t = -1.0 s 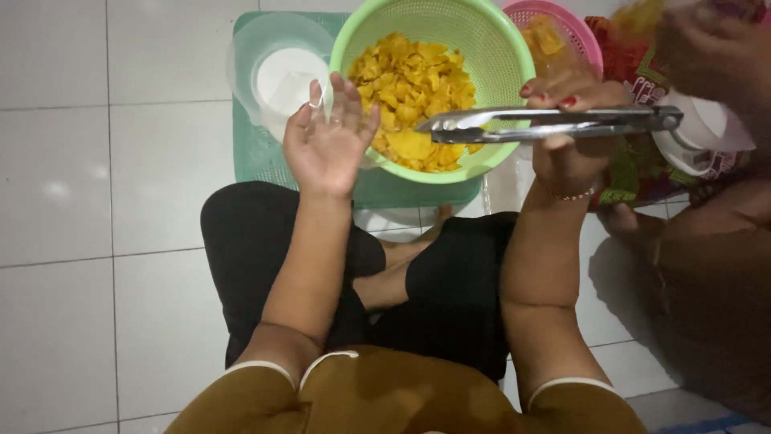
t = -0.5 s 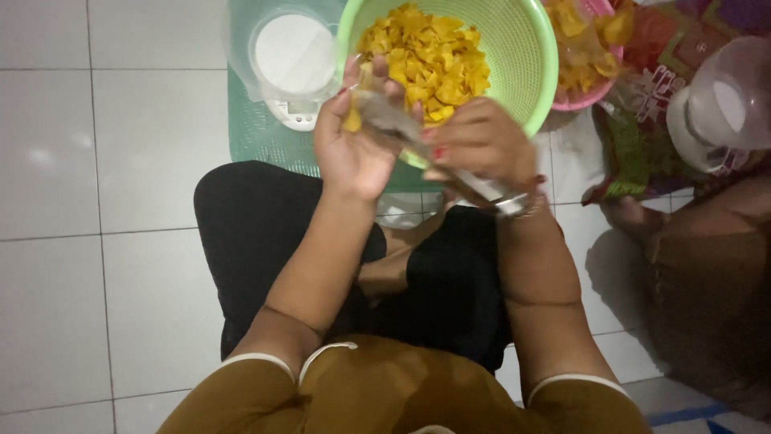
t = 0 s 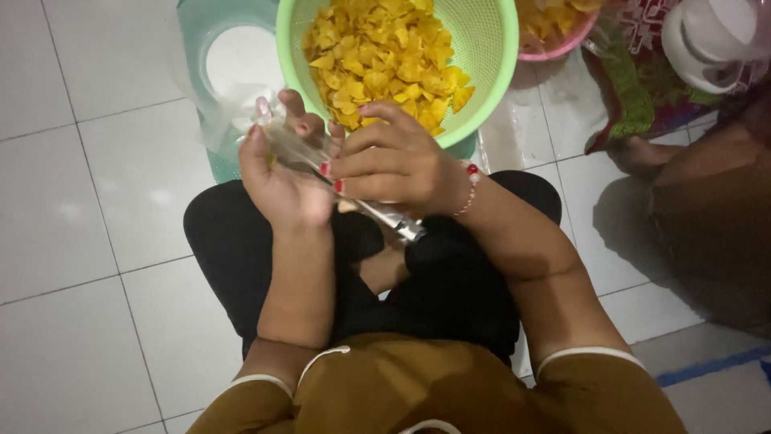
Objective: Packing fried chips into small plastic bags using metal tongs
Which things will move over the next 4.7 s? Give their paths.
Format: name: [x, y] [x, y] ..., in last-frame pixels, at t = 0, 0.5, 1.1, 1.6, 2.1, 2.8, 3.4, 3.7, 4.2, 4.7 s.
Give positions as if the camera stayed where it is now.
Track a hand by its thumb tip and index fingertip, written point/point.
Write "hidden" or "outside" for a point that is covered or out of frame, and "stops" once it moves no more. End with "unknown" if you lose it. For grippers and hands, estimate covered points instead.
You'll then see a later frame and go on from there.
metal tongs: [337, 181] [337, 173] [377, 164] [517, 44] [408, 52] [471, 143] [390, 80] [386, 61] [435, 23] [424, 44]
small clear plastic bag: [267, 135] [267, 137] [280, 133] [297, 140] [299, 140] [295, 146] [308, 147] [306, 147] stops
yellow fried chip: [259, 124] [245, 117] [251, 104] [257, 129] [257, 125] [264, 133] [263, 131] [259, 130] stops
yellow fried chip: hidden hidden hidden hidden hidden [316, 165] [288, 136] [285, 136] stops
left hand: [255, 133]/[262, 98] [238, 131]/[262, 106] [248, 129]/[259, 107] [247, 133]/[236, 101] [233, 133]/[242, 114] [251, 139]/[273, 96] [252, 138]/[275, 99] [248, 137]/[274, 97] stops
right hand: [339, 198]/[343, 191] [345, 179]/[337, 170] [354, 182]/[362, 160] [480, 58]/[517, 23] [398, 67]/[412, 39] [445, 179]/[472, 132] [382, 111]/[385, 47] [374, 78]/[392, 49] [420, 38]/[445, 7] [414, 52]/[449, 8]

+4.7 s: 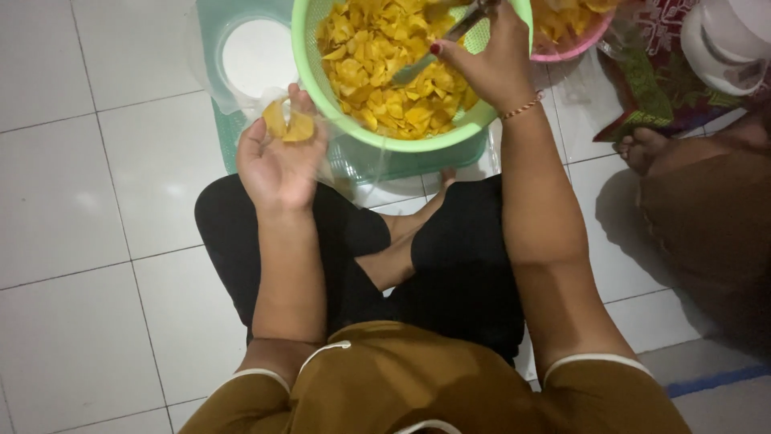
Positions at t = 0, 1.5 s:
metal tongs: [443, 41] [426, 50]
right hand: [433, 49]/[471, 5] [420, 60]/[432, 30]

